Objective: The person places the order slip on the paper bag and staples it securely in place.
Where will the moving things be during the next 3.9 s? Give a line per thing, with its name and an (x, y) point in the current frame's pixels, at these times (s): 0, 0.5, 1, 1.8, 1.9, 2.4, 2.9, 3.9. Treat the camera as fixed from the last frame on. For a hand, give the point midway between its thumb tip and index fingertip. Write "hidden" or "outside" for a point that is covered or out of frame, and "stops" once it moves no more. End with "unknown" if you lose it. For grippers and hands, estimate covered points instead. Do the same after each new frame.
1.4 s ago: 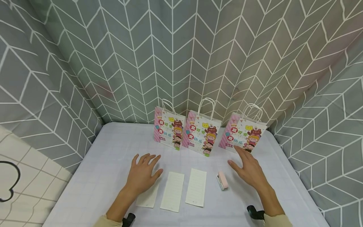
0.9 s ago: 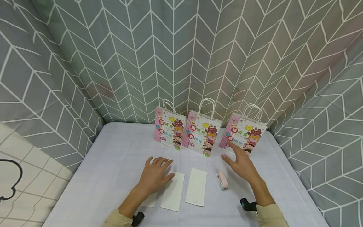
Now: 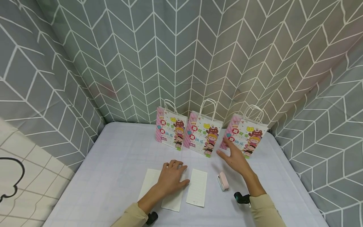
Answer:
pink and white cartoon paper bag: (202, 134) (202, 134) (202, 134) (203, 135) (203, 136) (204, 140) (204, 142) (202, 149)
white paper order slip: (197, 188) (197, 188) (197, 188) (197, 189) (197, 189) (198, 195) (198, 194) (197, 169)
left hand: (186, 176) (191, 177) (194, 180) (194, 181) (194, 181) (194, 181) (194, 178) (193, 159)
right hand: (220, 145) (218, 144) (214, 143) (214, 143) (214, 143) (215, 147) (216, 149) (212, 153)

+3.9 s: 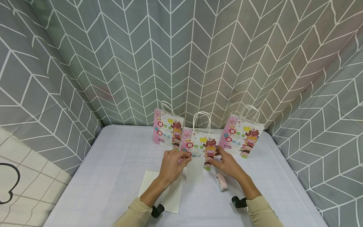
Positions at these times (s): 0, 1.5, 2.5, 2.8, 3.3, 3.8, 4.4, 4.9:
pink and white cartoon paper bag: (199, 149) (195, 157) stops
white paper order slip: (195, 170) (194, 154) stops
left hand: (190, 160) (187, 143) (185, 139) (185, 137) (189, 140) stops
right hand: (210, 154) (206, 160) (206, 154) (206, 141) (202, 144) (201, 144) (203, 144) (212, 149)

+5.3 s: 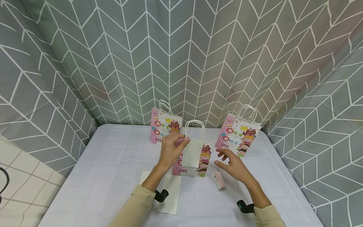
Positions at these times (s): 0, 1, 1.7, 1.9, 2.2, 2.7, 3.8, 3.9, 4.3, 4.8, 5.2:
small pink stapler: (220, 181) (219, 181) (218, 183) (217, 180) (219, 165) (223, 144) (207, 130) (206, 130) (204, 132) (199, 135) (198, 136)
right hand: (215, 157) (220, 181) (216, 183) (215, 180) (216, 165) (220, 144) (205, 131) (204, 130) (200, 130) (195, 133) (193, 134)

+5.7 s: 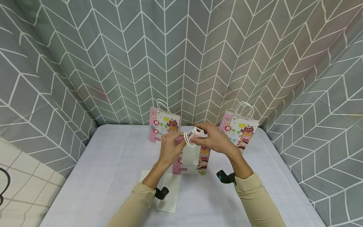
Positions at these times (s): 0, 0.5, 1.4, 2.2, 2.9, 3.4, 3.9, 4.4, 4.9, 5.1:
left hand: (187, 138) (187, 139) (187, 139) (192, 142) (192, 143) (192, 143) (194, 143) (195, 140) stops
right hand: (190, 135) (191, 137) (190, 139) (191, 139) (192, 141) (192, 141) stops

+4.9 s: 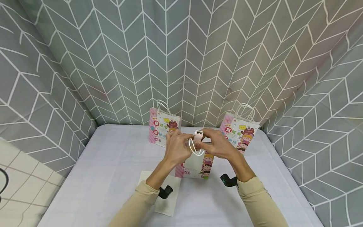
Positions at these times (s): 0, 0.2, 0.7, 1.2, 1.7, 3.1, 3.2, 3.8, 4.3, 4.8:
pink and white cartoon paper bag: (195, 160) (196, 160) (195, 160) (196, 160) (196, 160) (192, 160) (192, 159) (186, 156) (179, 153) (171, 151)
white paper order slip: (195, 157) (195, 157) (194, 157) (194, 157) (195, 158) (193, 156) (192, 155) (186, 153) (179, 149) (171, 147)
small pink stapler: (198, 137) (198, 137) (198, 138) (199, 138) (200, 137) (211, 131) (212, 131) (215, 134) (218, 139) (219, 147)
left hand: (197, 142) (197, 142) (195, 146) (195, 146) (192, 146) (181, 144) (180, 144) (174, 142) (167, 141) (158, 138)
right hand: (194, 142) (195, 143) (194, 142) (195, 142) (196, 142) (208, 133) (209, 133) (213, 136) (217, 139) (218, 145)

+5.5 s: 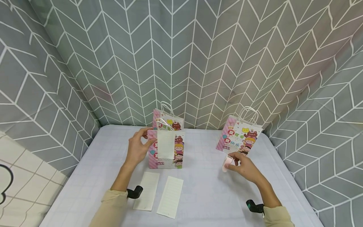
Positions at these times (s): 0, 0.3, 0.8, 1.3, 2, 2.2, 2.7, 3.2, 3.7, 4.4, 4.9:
pink and white cartoon paper bag: (166, 150) (163, 149) (155, 149) (146, 148) (134, 146) (131, 146) (122, 145) (114, 146) stops
white paper order slip: (166, 145) (163, 144) (154, 143) (146, 142) (133, 140) (129, 140) (119, 139) (112, 140) stops
small pink stapler: (227, 163) (231, 167) (237, 170) (243, 170) (249, 171) (250, 171) (254, 170) stops
left hand: (152, 135) (148, 134) (139, 134) (129, 134) (114, 133) (109, 134) (97, 136) (89, 137) (88, 137) (81, 139) (87, 141)
right hand: (226, 163) (230, 167) (237, 169) (242, 169) (250, 168) (252, 168) (256, 168) (256, 168) (257, 169) (257, 164) (258, 155)

